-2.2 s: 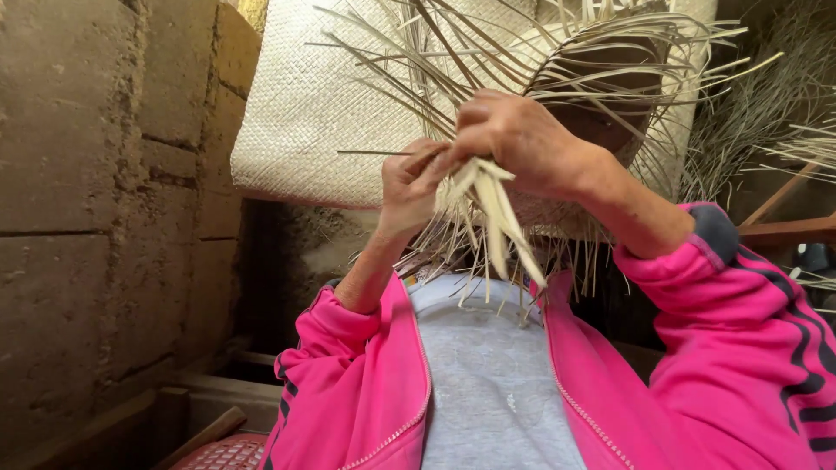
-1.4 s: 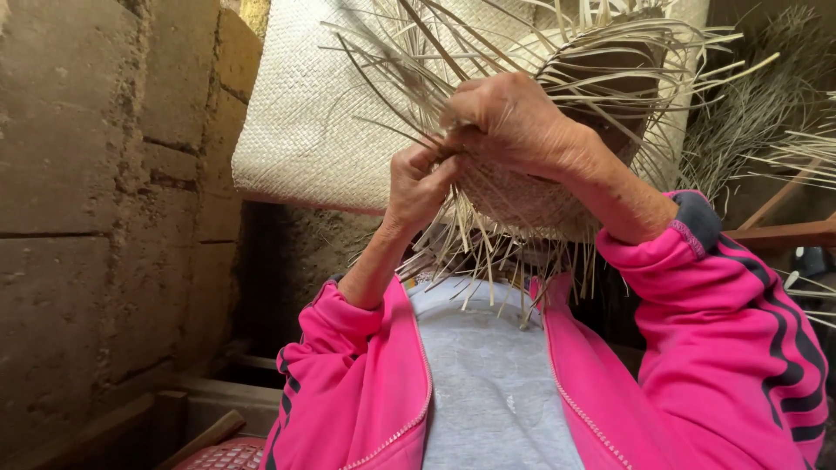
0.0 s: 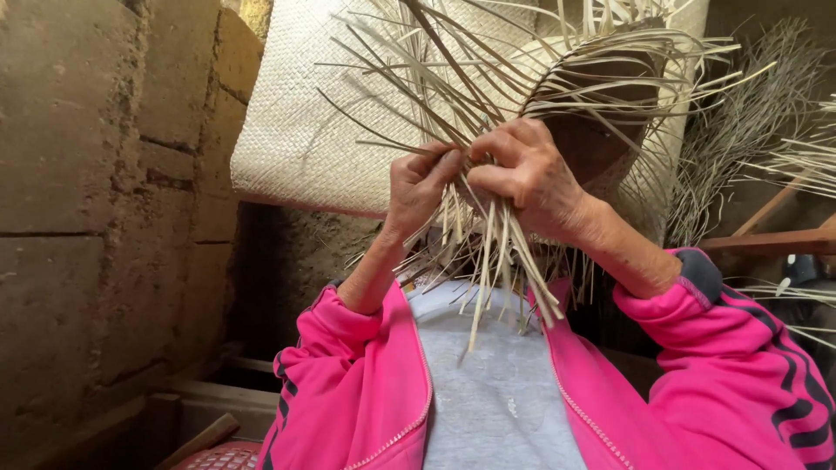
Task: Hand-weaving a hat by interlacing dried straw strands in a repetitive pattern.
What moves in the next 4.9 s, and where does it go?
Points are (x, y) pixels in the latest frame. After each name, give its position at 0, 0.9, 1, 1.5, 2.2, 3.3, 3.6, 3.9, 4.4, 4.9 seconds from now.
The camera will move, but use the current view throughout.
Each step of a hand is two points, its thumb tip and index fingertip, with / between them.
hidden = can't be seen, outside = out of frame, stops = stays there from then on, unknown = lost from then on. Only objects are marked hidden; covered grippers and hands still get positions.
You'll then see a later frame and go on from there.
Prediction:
left hand: (459, 154)/(465, 148) (465, 153)/(469, 155) (470, 157)/(473, 157) (469, 151)/(470, 153) (473, 151)/(477, 156) (475, 150)/(472, 155) (469, 144)/(475, 151) (477, 144)/(478, 141) (480, 143)/(482, 144) (478, 146)/(485, 142)
right hand: (459, 197)/(465, 181) (469, 179)/(469, 178) (468, 164)/(471, 156) (472, 168)/(468, 155) (464, 162)/(466, 164) (455, 132)/(480, 124) (470, 158)/(485, 157) (495, 117)/(501, 118) (487, 142)/(477, 142) (470, 139)/(484, 129)

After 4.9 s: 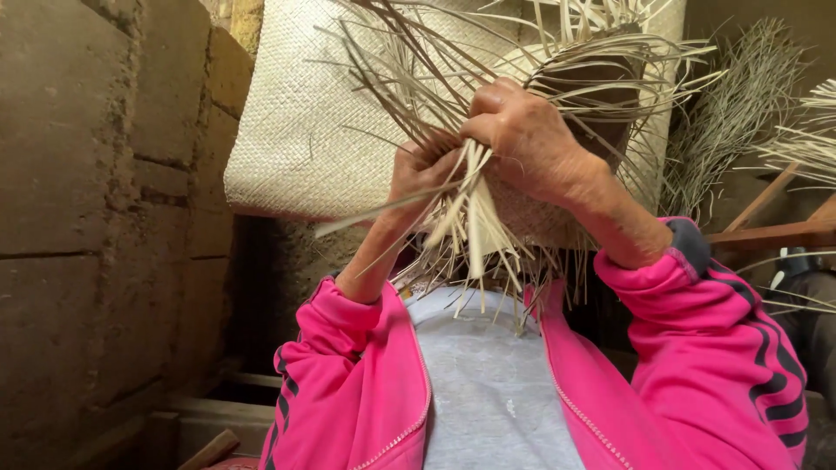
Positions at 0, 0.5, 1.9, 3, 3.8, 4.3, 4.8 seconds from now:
left hand: (466, 154)/(473, 150) (471, 145)/(473, 150) (481, 140)/(479, 146) (483, 147)/(481, 137) (479, 132)/(484, 138) (486, 137)/(484, 133) (491, 143)/(490, 139)
right hand: (458, 148)/(472, 137) (469, 158)/(473, 156) (477, 140)/(472, 143) (476, 144)/(486, 125) (481, 160)/(488, 157) (492, 155)/(490, 156) (471, 119)/(489, 108)

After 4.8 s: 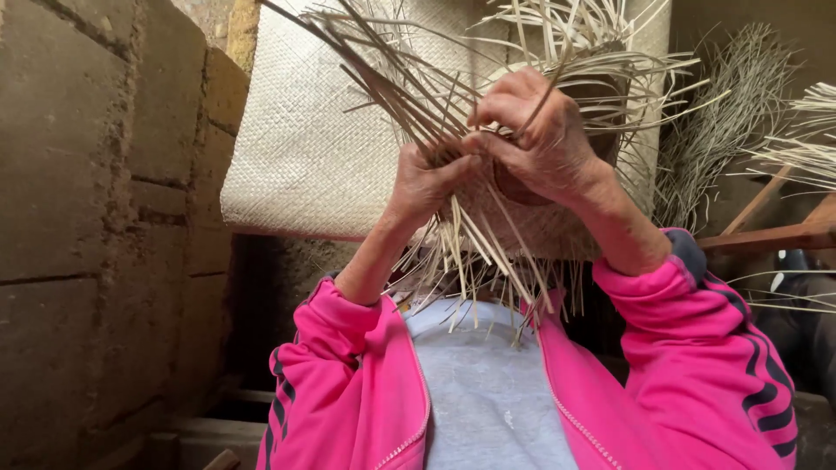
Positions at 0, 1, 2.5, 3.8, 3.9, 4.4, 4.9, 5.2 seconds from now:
left hand: (481, 161)/(480, 157) (469, 153)/(478, 150) (488, 155)/(484, 148) (475, 151)/(478, 149) (484, 144)/(479, 148) (485, 152)/(481, 149) (487, 149)/(482, 150) (487, 144)/(480, 153)
right hand: (459, 139)/(477, 128) (476, 152)/(469, 151) (457, 163)/(481, 140) (478, 169)/(485, 167) (481, 187)/(482, 185) (460, 129)/(497, 124) (474, 141)/(487, 140) (477, 130)/(483, 131)

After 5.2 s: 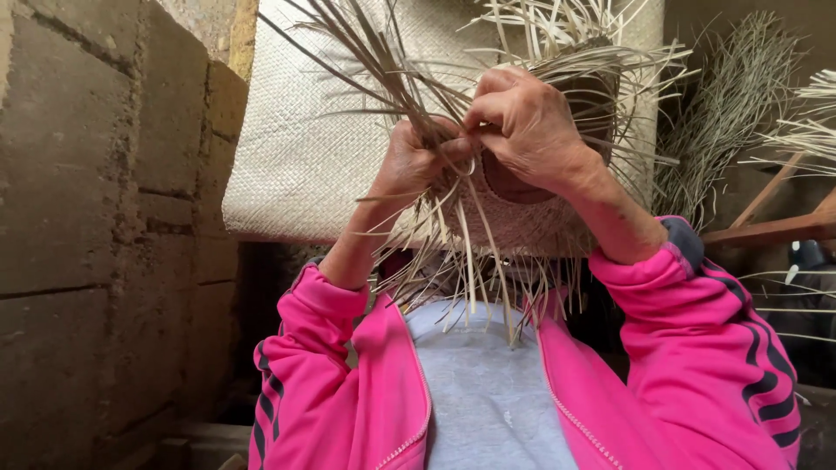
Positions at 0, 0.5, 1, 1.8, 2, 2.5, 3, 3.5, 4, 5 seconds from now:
left hand: (476, 145)/(470, 154) (480, 142)/(468, 150) (491, 148)/(474, 150) (479, 141)/(472, 150) (478, 141)/(472, 130) (408, 87)/(399, 85) (449, 183)/(446, 157) (463, 163)/(457, 163) (474, 161)/(462, 161) (467, 172)/(461, 170)
right hand: (466, 131)/(473, 132) (501, 203)/(504, 207) (505, 144)/(499, 143) (468, 123)/(451, 71) (443, 140)/(446, 124) (430, 293)/(453, 274) (438, 287)/(463, 278) (439, 288)/(438, 273) (549, 138)/(556, 164) (536, 168)/(559, 195)

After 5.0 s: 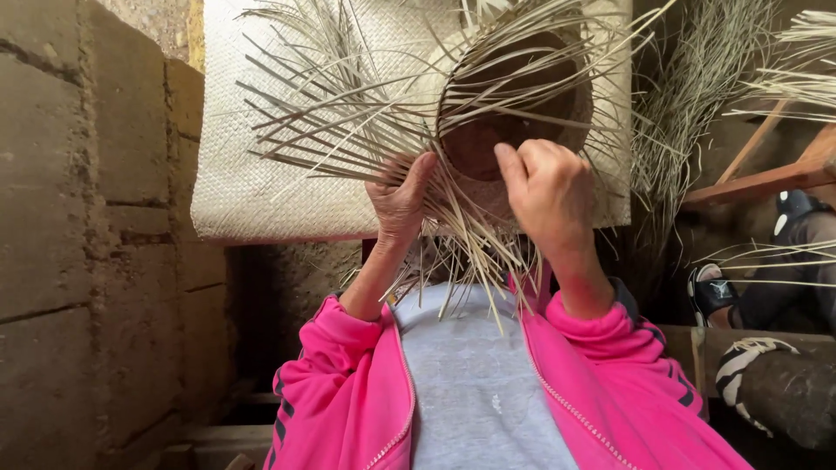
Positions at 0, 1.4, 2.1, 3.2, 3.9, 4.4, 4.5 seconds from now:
left hand: (433, 157)/(426, 155) (436, 168)/(432, 164) (427, 204)/(432, 208) (423, 150)/(424, 144) (423, 146)/(422, 142) stops
right hand: (498, 148)/(525, 174) (480, 149)/(471, 146) (439, 163)/(438, 141) (446, 153)/(447, 137) (447, 156)/(446, 144) stops

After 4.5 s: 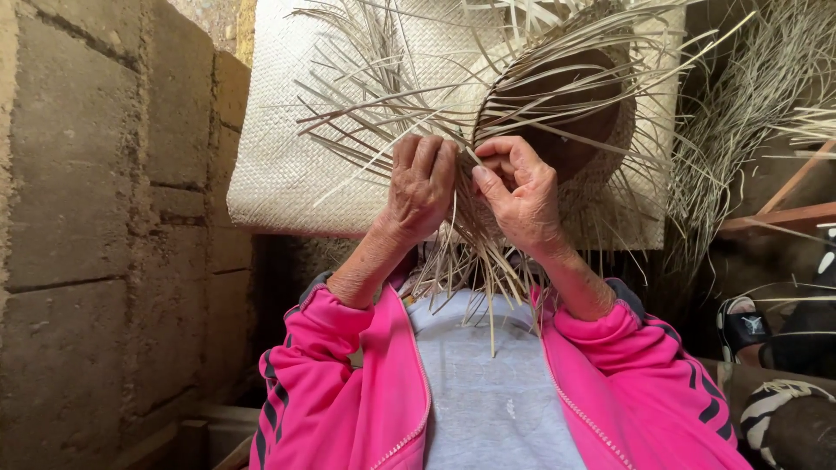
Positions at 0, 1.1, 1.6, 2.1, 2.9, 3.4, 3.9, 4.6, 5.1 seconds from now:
partly woven straw hat: (536, 117) (534, 116) (533, 117) (531, 117) (534, 119) (530, 121) (526, 124) (511, 136) (517, 136)
left hand: (452, 153)/(456, 149) (456, 162)/(460, 158) (451, 154)/(449, 162) (459, 153)/(460, 156) (468, 148)/(460, 145) (491, 289)/(482, 287) (317, 218)/(291, 240) (433, 161)/(438, 161) (400, 186)/(394, 184)
right hand: (477, 165)/(478, 154) (467, 165)/(456, 146) (466, 160)/(462, 156) (466, 159)/(464, 157) (472, 158)/(468, 159) (460, 179)/(460, 175) (507, 236)/(495, 226) (447, 250)/(474, 255) (449, 241)/(474, 251)

